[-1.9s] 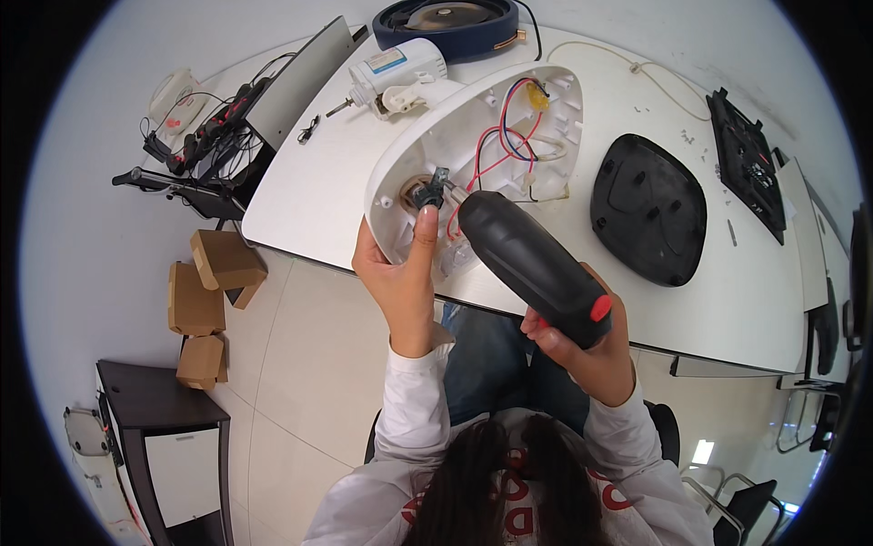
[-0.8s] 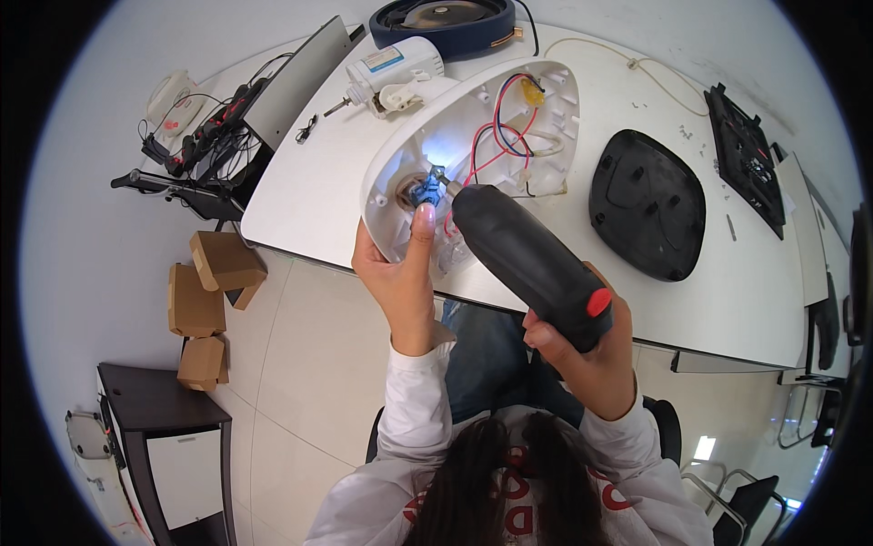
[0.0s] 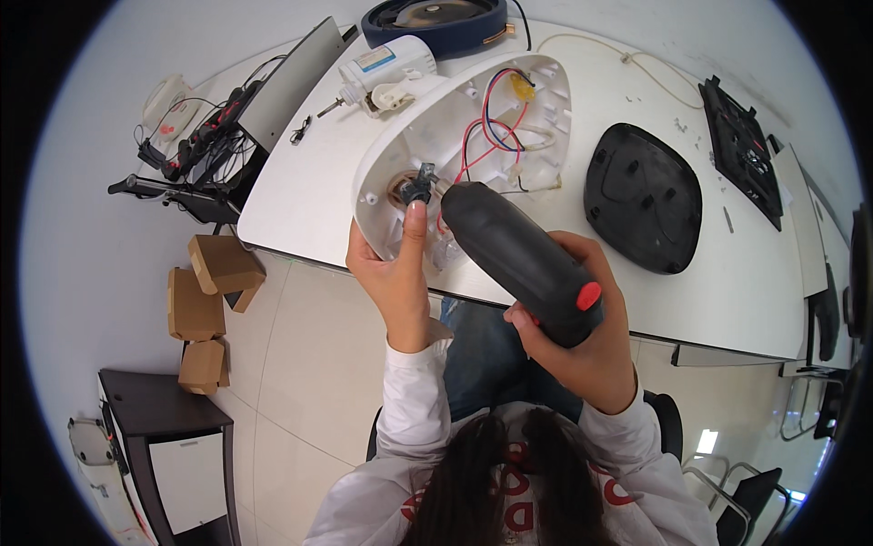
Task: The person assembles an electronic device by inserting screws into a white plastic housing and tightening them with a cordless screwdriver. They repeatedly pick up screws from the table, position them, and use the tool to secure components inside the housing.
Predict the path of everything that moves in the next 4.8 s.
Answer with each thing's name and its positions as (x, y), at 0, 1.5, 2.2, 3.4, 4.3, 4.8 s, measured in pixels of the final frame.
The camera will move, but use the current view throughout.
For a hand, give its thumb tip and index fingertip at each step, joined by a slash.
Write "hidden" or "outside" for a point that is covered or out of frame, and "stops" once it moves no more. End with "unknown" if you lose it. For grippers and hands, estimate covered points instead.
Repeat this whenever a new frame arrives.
black and red cordless screwdriver: (522, 259) (515, 262) (516, 259) (518, 250) (610, 252) (747, 294)
left hand: (417, 204)/(393, 189) (413, 203)/(389, 188) (416, 205)/(390, 186) (420, 205)/(395, 188) (416, 208)/(391, 191) (397, 216)/(379, 202)
right hand: (516, 320)/(541, 250) (497, 333)/(563, 225) (491, 334)/(563, 215) (504, 315)/(562, 205) (645, 327)/(647, 216) (738, 312)/(765, 282)

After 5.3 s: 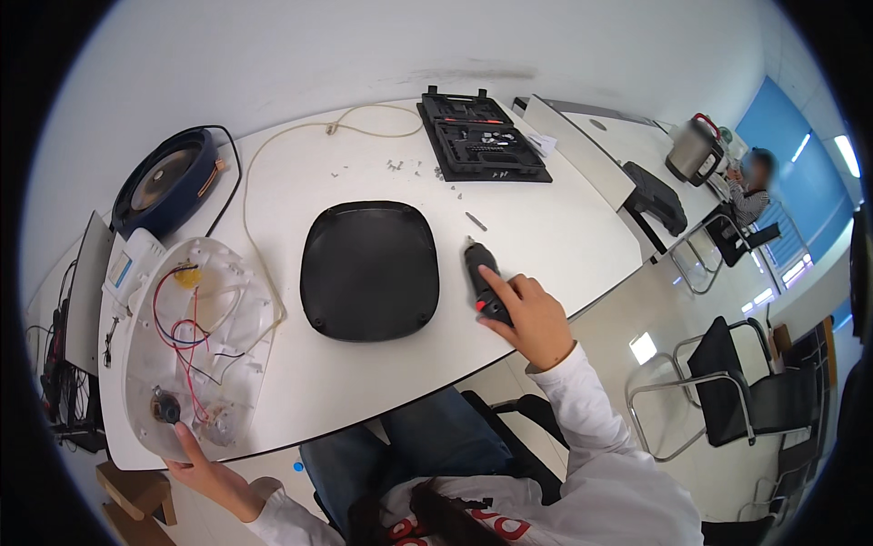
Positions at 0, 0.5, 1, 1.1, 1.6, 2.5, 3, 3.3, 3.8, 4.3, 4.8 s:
white plastic fan base housing: (199, 347) (195, 349) (195, 350) (189, 354) (192, 362) (215, 348) (197, 356) (194, 355) (199, 350) (199, 353) (187, 363)
left hand: (175, 425)/(164, 417) (174, 426)/(164, 417) (169, 432)/(159, 424) (174, 433)/(169, 425) (211, 435)/(173, 446) (222, 443)/(193, 450) (199, 422)/(173, 408) (193, 416)/(172, 405) (200, 420)/(178, 409) stops
right hand: (489, 322)/(490, 271) (494, 288)/(494, 242) (529, 190)/(531, 183) (536, 187)/(537, 182) (517, 181)/(516, 174) (530, 179)/(529, 172) (519, 169)/(521, 164) (520, 170)/(521, 165) (520, 170)/(522, 167) (520, 172)/(522, 167) (492, 317)/(481, 301)

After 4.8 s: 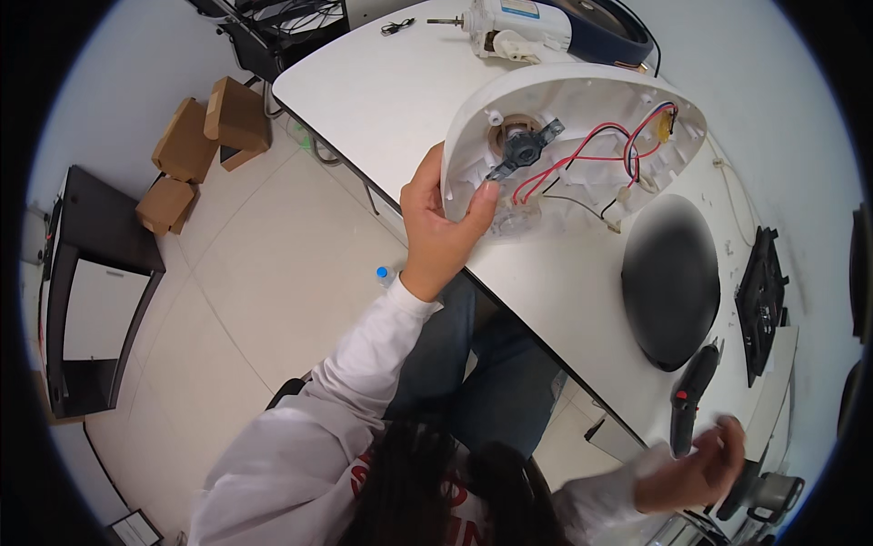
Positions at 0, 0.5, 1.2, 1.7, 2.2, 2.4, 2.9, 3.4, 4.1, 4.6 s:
white plastic fan base housing: (570, 147) (574, 149) (569, 150) (566, 153) (565, 151) (568, 148) (576, 151) (585, 157) (585, 157) (576, 154)
black and red cordless screwdriver: (693, 386) (693, 386) (693, 386) (693, 386) (693, 386) (693, 386) (693, 386) (693, 386) (696, 392) (662, 409)
left hand: (495, 189)/(476, 139) (518, 203)/(498, 144) (519, 205)/(506, 144) (519, 209)/(504, 148) (518, 209)/(503, 149) (517, 205)/(503, 144) (515, 204)/(501, 150) (512, 210)/(483, 149) (514, 205)/(486, 146) (503, 192)/(480, 146)
right hand: (717, 432)/(729, 419) (526, 207)/(540, 196) (525, 200)/(545, 196) (519, 204)/(539, 200) (518, 197)/(546, 196) (519, 197)/(541, 198) (528, 226)/(542, 208) (700, 436)/(741, 412) (682, 436)/(703, 410) (596, 442)/(621, 421)

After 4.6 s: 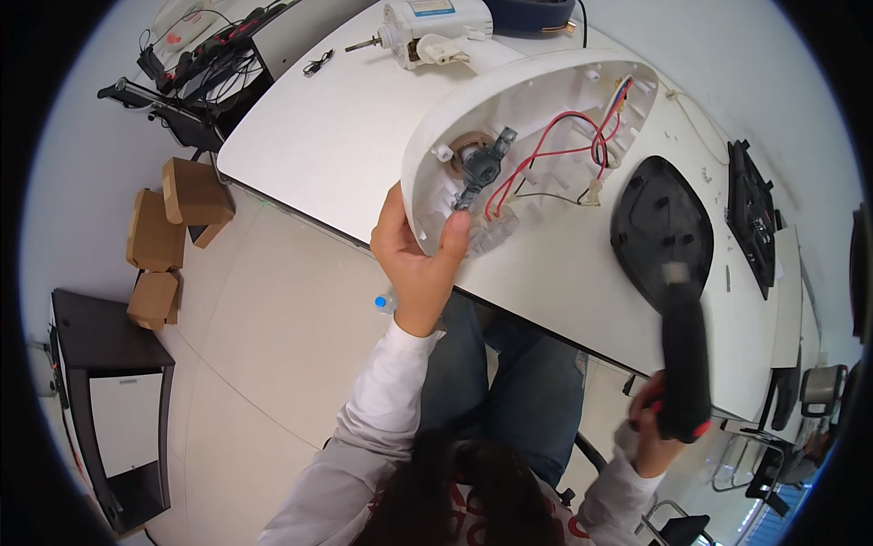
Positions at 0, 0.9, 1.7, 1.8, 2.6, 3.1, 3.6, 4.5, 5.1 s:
black and red cordless screwdriver: (685, 358) (571, 312) (544, 334) (543, 334) (570, 327) (566, 326) (566, 327) (552, 327) (518, 327)
left hand: (465, 214)/(428, 173) (473, 217)/(437, 179) (474, 215)/(442, 171) (473, 215)/(441, 171) (483, 214)/(447, 171) (475, 212)/(448, 171) (473, 211)/(447, 173) (468, 210)/(444, 172) (455, 208)/(441, 187)
right hand: (631, 408)/(648, 382) (563, 401)/(575, 342) (499, 423)/(552, 360) (497, 423)/(549, 360) (526, 415)/(560, 352) (511, 416)/(553, 363) (506, 417)/(558, 363) (498, 416)/(553, 360) (488, 413)/(545, 351)

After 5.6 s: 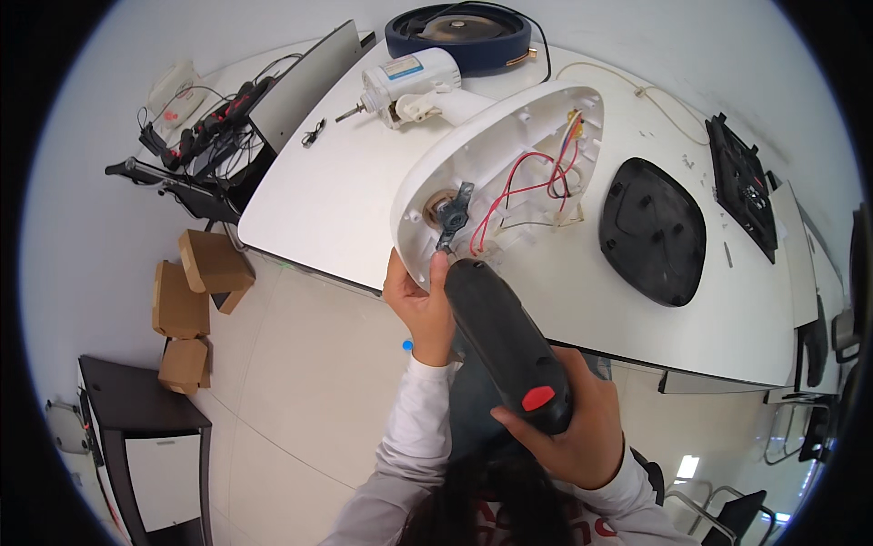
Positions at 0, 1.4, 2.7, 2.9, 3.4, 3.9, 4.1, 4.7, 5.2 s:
white plastic fan base housing: (499, 177) (483, 177) (450, 180) (452, 181) (449, 178) (474, 178) (485, 189) (465, 189) (449, 185)
black and red cordless screwdriver: (507, 344) (752, 359) (735, 326) (729, 304) stops
small metal screw: hidden hidden hidden hidden hidden hidden hidden (522, 264) (493, 256)
left hand: (439, 251)/(423, 234) (435, 258)/(375, 221) (420, 268)/(379, 246) (421, 268)/(382, 247) (420, 269)/(380, 245) (460, 270)/(402, 241) (472, 272)/(406, 235) (459, 260)/(405, 230) (443, 269)/(390, 241)
right hand: (499, 418)/(535, 357) (736, 393)/(732, 371) (704, 361)/(730, 341) (699, 344)/(727, 317) (753, 240)/(754, 235) (752, 227)/(752, 226) (768, 232)/(767, 226) (536, 276)/(536, 269) (507, 271)/(508, 266)

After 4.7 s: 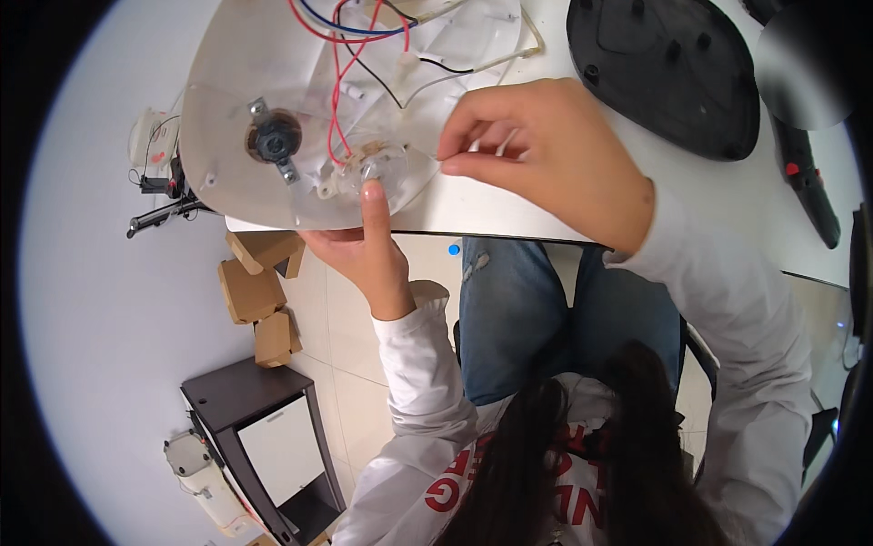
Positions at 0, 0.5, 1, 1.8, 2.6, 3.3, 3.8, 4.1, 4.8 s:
white plastic fan base housing: (348, 96) (333, 100) (329, 101) (337, 103) (355, 81) (356, 79) (358, 79) (355, 85) (354, 87)
black and red cordless screwdriver: (805, 171) (805, 171) (805, 171) (805, 171) (805, 171) (805, 171) (835, 202) (587, 249) (519, 239)
small metal screw: (434, 158) (401, 163) (399, 160) (401, 169) (407, 155) hidden hidden hidden (413, 164)
left hand: (369, 180)/(309, 173) (352, 200)/(300, 191) (353, 200)/(297, 190) (362, 205)/(302, 201) (373, 191)/(317, 182) (360, 200)/(318, 193) (378, 197)/(329, 195) (384, 193)/(322, 186) (377, 195)/(320, 187)
right hand: (461, 167)/(461, 156) (430, 171)/(433, 163) (426, 162)/(431, 155) (418, 167)/(421, 161) (421, 164)/(421, 153) (813, 245)/(829, 181) (807, 262)/(820, 226) (596, 339)/(599, 307) (528, 318)/(531, 283)

